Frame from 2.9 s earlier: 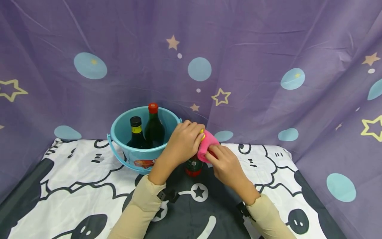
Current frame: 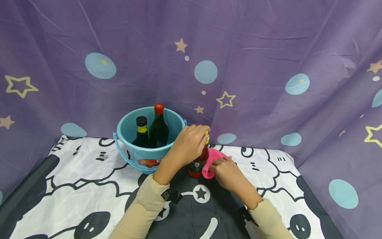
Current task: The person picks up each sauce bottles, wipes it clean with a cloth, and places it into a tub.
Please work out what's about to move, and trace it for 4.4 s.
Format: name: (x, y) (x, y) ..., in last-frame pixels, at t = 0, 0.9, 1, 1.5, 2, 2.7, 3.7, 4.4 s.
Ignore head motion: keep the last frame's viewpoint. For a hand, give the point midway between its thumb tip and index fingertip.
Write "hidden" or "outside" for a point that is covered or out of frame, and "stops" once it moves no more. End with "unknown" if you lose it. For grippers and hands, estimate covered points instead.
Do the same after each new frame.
pink cloth: (213, 162) (225, 141) (223, 143) (211, 143) (211, 142) (212, 147) (214, 157) (212, 163)
right hand: (210, 171) (234, 140) (229, 141) (206, 151) (205, 152) (209, 153) (212, 161) (209, 170)

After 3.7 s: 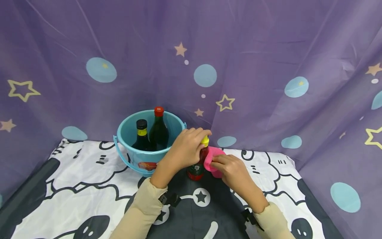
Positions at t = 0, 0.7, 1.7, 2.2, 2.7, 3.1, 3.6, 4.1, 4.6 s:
pink cloth: (214, 160) (212, 165) (215, 166) (216, 166) (214, 165) (225, 147) (210, 143) stops
right hand: (211, 164) (209, 173) (208, 179) (208, 180) (213, 171) (229, 144) (204, 156) (207, 154) (210, 155)

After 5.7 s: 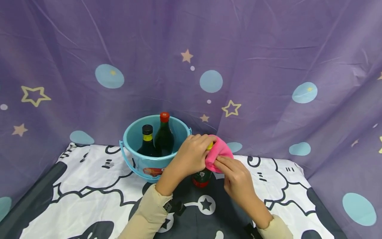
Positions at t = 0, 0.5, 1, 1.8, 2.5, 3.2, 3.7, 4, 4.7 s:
pink cloth: (218, 152) (218, 156) (218, 159) (220, 163) (219, 166) (220, 173) stops
right hand: (217, 164) (217, 166) (218, 169) (219, 172) (218, 176) (217, 188) (217, 188) (217, 185) (219, 177)

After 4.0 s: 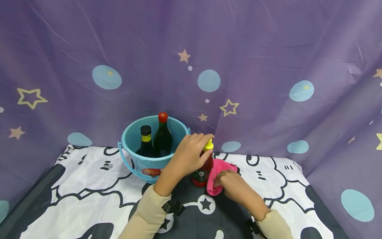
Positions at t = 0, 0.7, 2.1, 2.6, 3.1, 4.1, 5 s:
pink cloth: (219, 173) (217, 172) (217, 152) (215, 150) (216, 147) (216, 153) (217, 155)
right hand: (216, 185) (218, 177) (213, 159) (211, 159) (214, 159) (217, 163) (218, 165)

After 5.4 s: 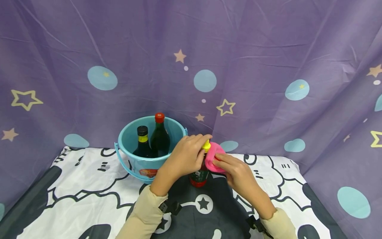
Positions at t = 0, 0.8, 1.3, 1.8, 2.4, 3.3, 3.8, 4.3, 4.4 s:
pink cloth: (214, 156) (216, 158) (217, 161) (216, 168) stops
right hand: (216, 164) (215, 166) (216, 169) (216, 176) (213, 183) (214, 183) (213, 183) (210, 187) (210, 187)

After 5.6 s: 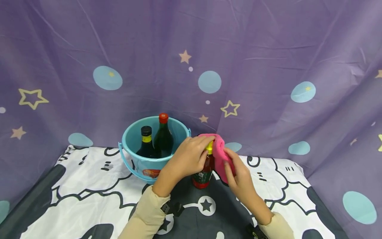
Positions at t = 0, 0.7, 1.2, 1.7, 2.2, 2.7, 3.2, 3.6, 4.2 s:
pink cloth: (220, 155) (217, 145) (220, 152) (220, 155) (220, 160) (221, 166) (220, 171) stops
right hand: (221, 155) (218, 161) (221, 163) (221, 164) (222, 167) (222, 171) (218, 183) stops

